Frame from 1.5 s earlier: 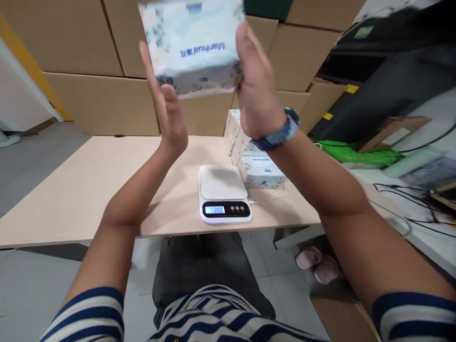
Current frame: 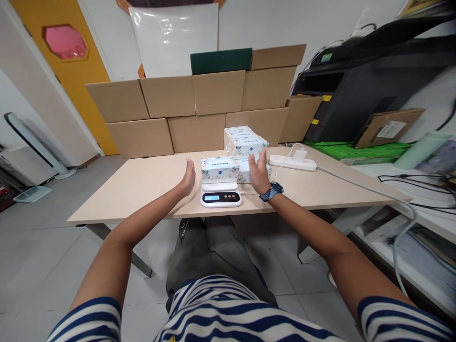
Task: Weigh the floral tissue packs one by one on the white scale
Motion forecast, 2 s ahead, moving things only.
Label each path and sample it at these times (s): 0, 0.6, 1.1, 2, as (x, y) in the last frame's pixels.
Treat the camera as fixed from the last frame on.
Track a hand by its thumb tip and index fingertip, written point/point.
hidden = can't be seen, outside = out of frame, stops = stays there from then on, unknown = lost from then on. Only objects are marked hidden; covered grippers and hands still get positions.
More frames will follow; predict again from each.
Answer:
floral Manhua tissue pack: (219, 169) (219, 169) (219, 169) (221, 154)

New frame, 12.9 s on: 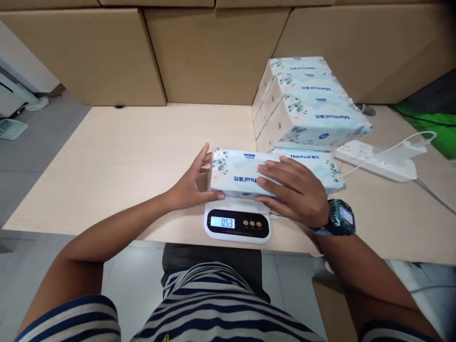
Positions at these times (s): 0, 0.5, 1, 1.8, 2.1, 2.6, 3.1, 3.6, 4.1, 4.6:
floral Manhua tissue pack: (246, 174) (247, 175) (247, 175) (253, 174) (252, 174) (252, 174) (252, 174) (253, 177) (252, 176) (214, 129)
left hand: (219, 203)/(207, 142) (211, 207)/(211, 149) (217, 207)/(213, 149) (212, 218)/(202, 142) (212, 221)/(202, 143) (212, 222)/(207, 145) (214, 212)/(207, 145) (222, 206)/(210, 149) (223, 204)/(213, 149) (187, 175)/(148, 108)
right hand: (255, 196)/(254, 180) (260, 195)/(256, 186) (263, 203)/(252, 184) (274, 201)/(273, 145) (268, 195)/(277, 144) (263, 196)/(274, 145) (267, 197)/(281, 141) (264, 197)/(286, 149) (261, 199)/(281, 148) (237, 173)/(256, 70)

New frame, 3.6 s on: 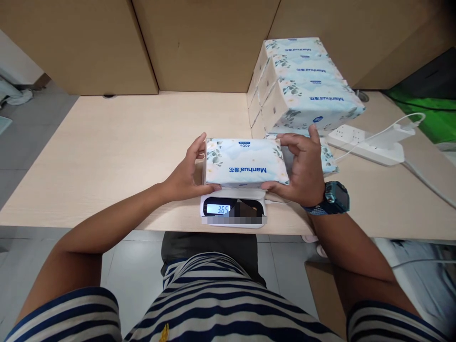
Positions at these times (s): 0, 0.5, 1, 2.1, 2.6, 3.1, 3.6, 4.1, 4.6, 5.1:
floral Manhua tissue pack: (246, 162) (245, 161) (206, 111) (172, 102) (172, 102) (171, 100) (169, 98) stops
left hand: (216, 193)/(203, 135) (217, 191)/(206, 135) (179, 162)/(134, 91) (147, 136)/(134, 121) (148, 137)/(140, 124) (146, 137)/(140, 125) (145, 137)/(142, 127) (144, 137)/(141, 127) (144, 135)/(138, 125) (144, 135)/(138, 124)
right hand: (257, 182)/(278, 132) (254, 184)/(274, 131) (229, 156)/(246, 43) (173, 109)/(159, 98) (173, 108)/(159, 97) unknown

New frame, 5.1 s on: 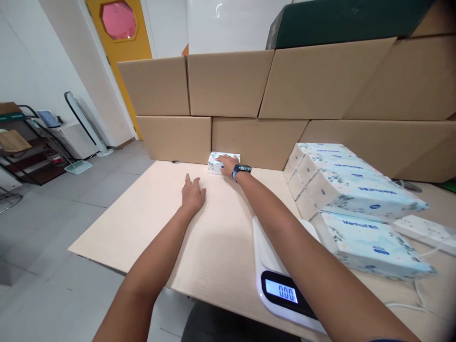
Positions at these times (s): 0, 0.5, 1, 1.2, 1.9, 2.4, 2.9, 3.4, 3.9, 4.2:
floral Manhua tissue pack: (367, 247) (367, 247) (367, 247) (367, 247) (405, 241) (329, 223) (299, 216) (302, 219) stops
floral Manhua tissue pack: (224, 163) (224, 164) (235, 158) stops
left hand: (202, 188)/(198, 179) (202, 189)/(199, 181) (214, 176)/(205, 160) (278, 205)/(266, 181) (386, 231)/(345, 208) (293, 235)/(278, 192) (265, 206)/(256, 188) (264, 229)/(266, 200) (266, 220)/(266, 210) (266, 224)/(269, 212)
right hand: (215, 170)/(216, 161) (219, 172)/(214, 161) (264, 261)/(280, 249) (421, 288)/outside outside/(454, 248) (413, 268)/(368, 227) (357, 231)/(331, 205) (323, 253)/(338, 209) stops

